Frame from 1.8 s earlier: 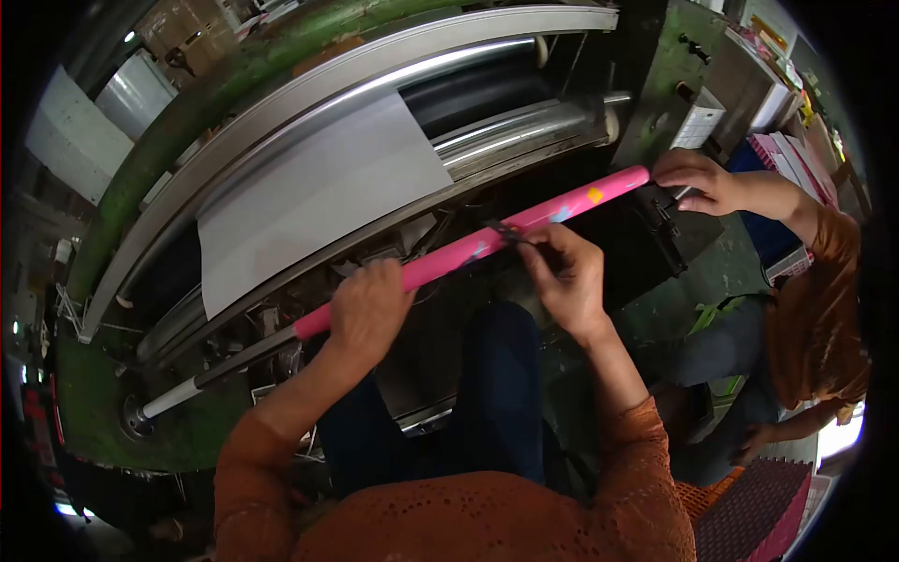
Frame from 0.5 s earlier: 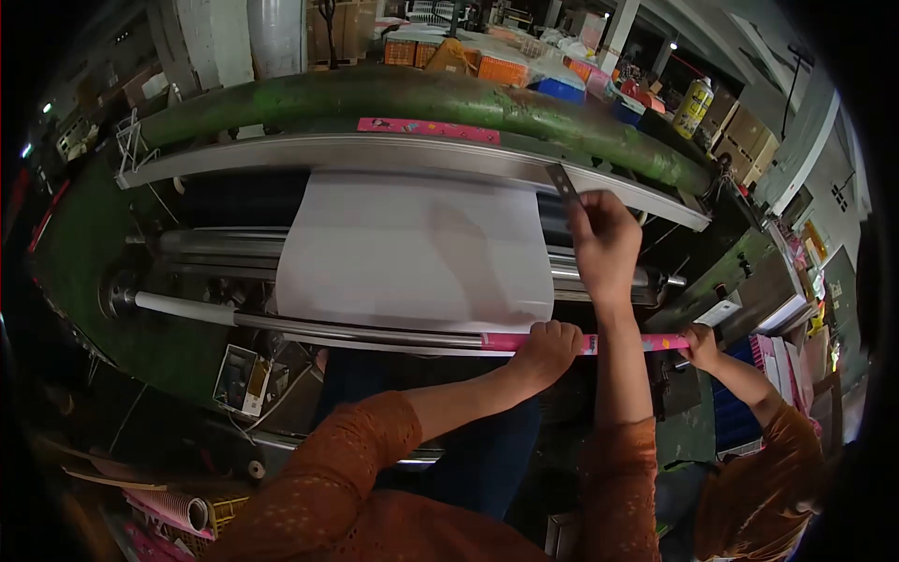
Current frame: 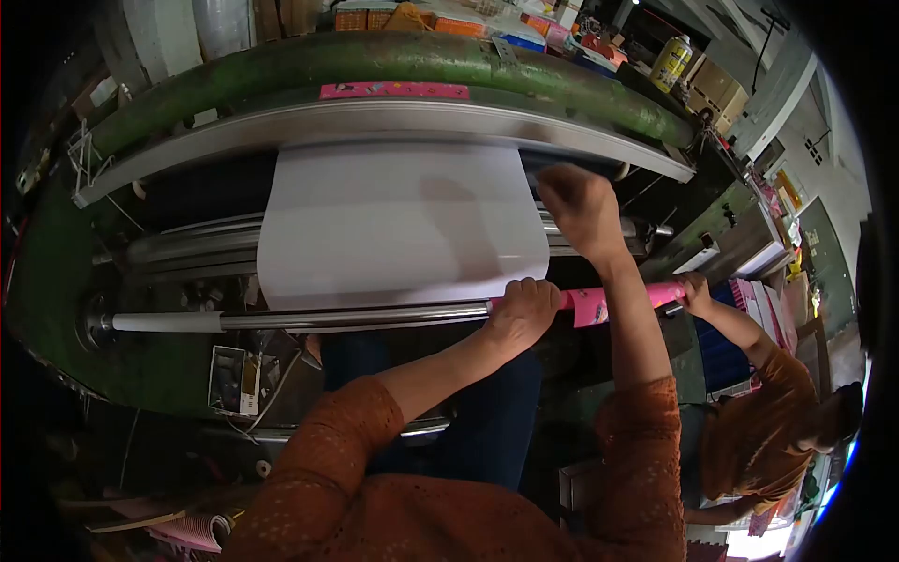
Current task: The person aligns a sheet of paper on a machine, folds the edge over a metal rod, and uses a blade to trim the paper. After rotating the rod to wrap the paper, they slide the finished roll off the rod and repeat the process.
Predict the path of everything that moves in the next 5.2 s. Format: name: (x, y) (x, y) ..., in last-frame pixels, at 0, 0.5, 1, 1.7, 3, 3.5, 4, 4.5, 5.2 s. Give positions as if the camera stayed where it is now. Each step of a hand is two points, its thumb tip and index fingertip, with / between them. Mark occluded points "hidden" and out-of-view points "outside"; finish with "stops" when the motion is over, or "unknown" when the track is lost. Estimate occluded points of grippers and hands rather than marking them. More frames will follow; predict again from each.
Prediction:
left hand: (537, 304)/(538, 298) (532, 304)/(525, 300) (523, 318)/(509, 303) (520, 309)/(510, 303) (517, 305)/(508, 304) (516, 303)/(509, 303) (514, 304)/(509, 303) (513, 303)/(508, 300) (516, 301)/(513, 289)
right hand: (540, 192)/(544, 176) (591, 316)/(599, 284) (586, 302)/(597, 288) (587, 321)/(587, 301) (561, 304)/(569, 284) (550, 309)/(554, 290) (546, 316)/(553, 306) (539, 319)/(545, 302) (522, 323)/(525, 306)

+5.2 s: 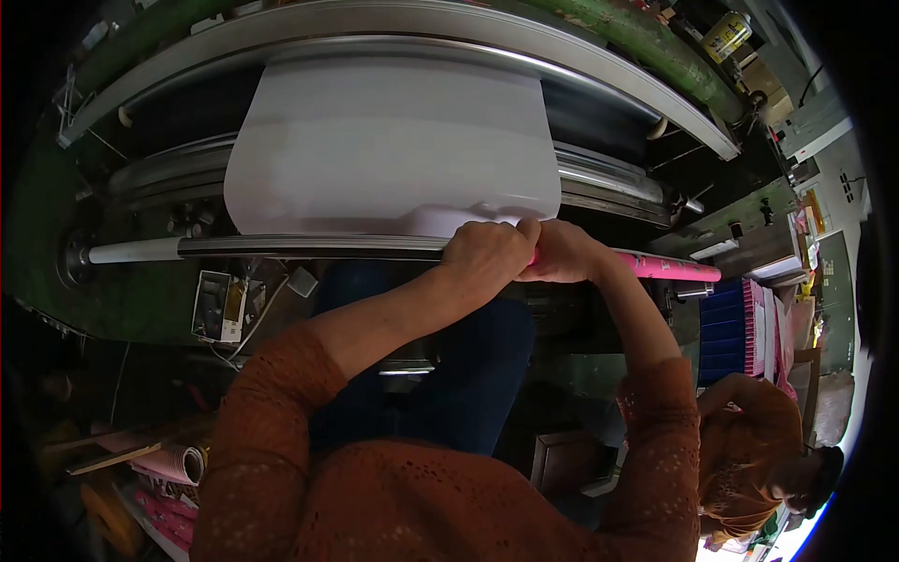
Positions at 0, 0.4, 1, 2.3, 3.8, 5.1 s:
pink patterned paper roll: (611, 263) (604, 265) (604, 273) (720, 287) (730, 279) (670, 289)
left hand: (513, 249)/(511, 235) (471, 254)/(465, 249) (466, 255)/(469, 226) (454, 263)/(458, 232) (590, 378)/(614, 330) (622, 348)/(624, 319)
right hand: (517, 277)/(523, 257) (512, 273)/(525, 260) (494, 271)/(497, 248) (659, 279)/(667, 267) (452, 480)/(455, 465) unknown

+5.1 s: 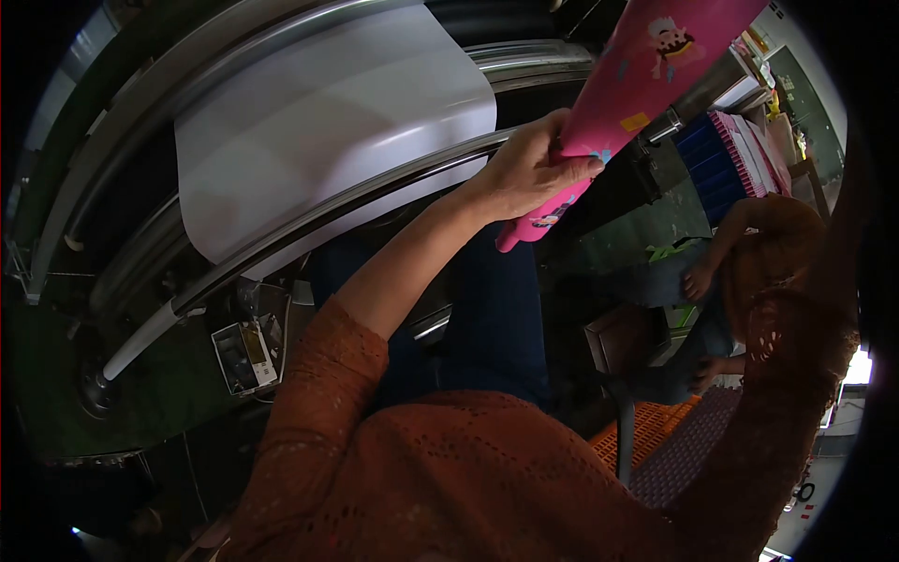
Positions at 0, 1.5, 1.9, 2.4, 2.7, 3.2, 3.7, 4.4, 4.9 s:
pink patterned paper roll: (618, 98) (627, 125) (644, 124) (722, 189) (747, 248) (698, 268) (687, 244) (683, 346) (698, 306)
left hand: (604, 168)/(594, 147) (584, 202)/(580, 176) (581, 209)/(580, 179) (612, 213)/(617, 189) (599, 220)/(596, 203) (589, 197)/(595, 185) (661, 305)/(685, 260) (692, 375)/(712, 348) (347, 242)/(312, 232)

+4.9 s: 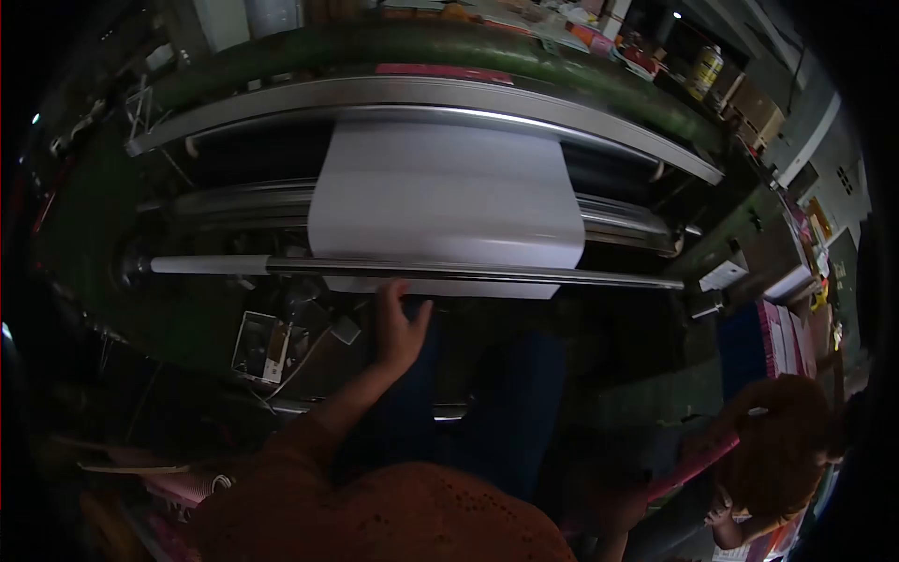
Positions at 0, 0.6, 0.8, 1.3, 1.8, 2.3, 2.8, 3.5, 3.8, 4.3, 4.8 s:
pink patterned paper roll: (684, 471) (692, 447) (677, 490) stops
white-backed wrapping paper sheet: (445, 204) (438, 219) (444, 230) (435, 222) (441, 232) (436, 230) (440, 225) (442, 197) (444, 199) (442, 205) (443, 215)
pink patterned paper roll: hidden hidden hidden hidden hidden hidden hidden (444, 275) (445, 280) (446, 291) (449, 299)
left hand: (429, 306)/(407, 284) (322, 304)/(328, 307) (310, 306)/(317, 309) (295, 283)/(304, 288) (293, 293)/(303, 296) (288, 278)/(301, 280) (287, 283)/(296, 288) (423, 288)/(415, 255) (433, 273)/(412, 264) (424, 251)/(410, 257) (404, 210)/(404, 206)
right hand: (635, 485)/(639, 481) (614, 428)/(609, 425) (559, 436)/(553, 438) (614, 304)/(609, 310) (580, 287)/(560, 285) (531, 338)/(555, 283) (601, 304)/(597, 292) (492, 266)/(507, 259) (485, 264)/(502, 266) (490, 255)/(505, 263) (489, 221)/(499, 188)

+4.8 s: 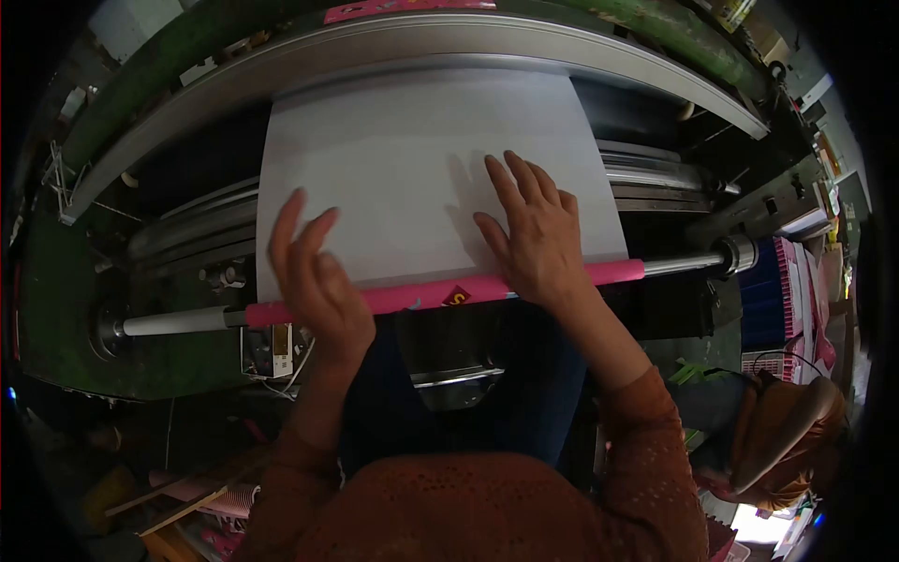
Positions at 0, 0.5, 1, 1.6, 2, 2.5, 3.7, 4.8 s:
small metal blade: hidden hidden hidden (396, 155) (493, 374) hidden (268, 229) (669, 210)
white-backed wrapping paper sheet: (428, 183) (431, 175) (430, 171) (432, 154) stops
pink patterned paper roll: (449, 294) (450, 284) (445, 284) (442, 277) (442, 277) (442, 277) (442, 277) (480, 288)
left hand: (359, 241)/(363, 224) (414, 294)/(384, 242) (434, 360)/(430, 333) (424, 352)/(421, 341) (451, 361)/(448, 354) (414, 329)/(403, 320) (364, 350)/(337, 322) (334, 317)/(328, 291)
right hand: (488, 213)/(498, 165) (501, 241)/(520, 187) (529, 190)/(545, 152) (424, 181)/(427, 185) (482, 369)/(485, 360) (519, 342)/(523, 338) (282, 226)/(284, 218) (682, 226)/(689, 225)

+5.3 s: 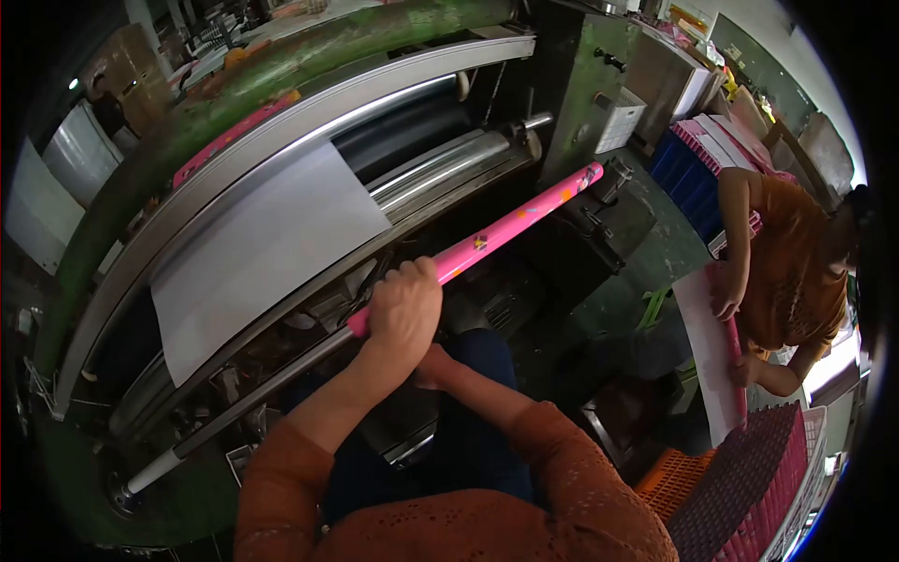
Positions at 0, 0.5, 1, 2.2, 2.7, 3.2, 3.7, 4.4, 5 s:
small metal blade: (405, 287) (406, 347) (408, 391) hidden hidden hidden hidden hidden hidden
white-backed wrapping paper sheet: (264, 256) (264, 256) (264, 256) (270, 305) (279, 275) stops
pink patterned paper roll: (478, 246) (609, 158) outside outside outside outside outside hidden hidden
left hand: (420, 279)/(417, 279) (580, 179)/(575, 173) (370, 413)/(357, 417) (190, 466)/(202, 460) (226, 441)/(214, 428) (271, 393)/(247, 382) (271, 386)/(252, 391) (239, 369)/(239, 375) (175, 377)/(163, 358)
right hand: (406, 374)/(393, 363) (398, 365)/(390, 356) (422, 384)/(423, 380) (416, 316)/(432, 294) (345, 278)/(340, 269) (295, 364)/(299, 353) (294, 349)/(308, 344) (286, 341)/(297, 332) (287, 336)/(282, 309)

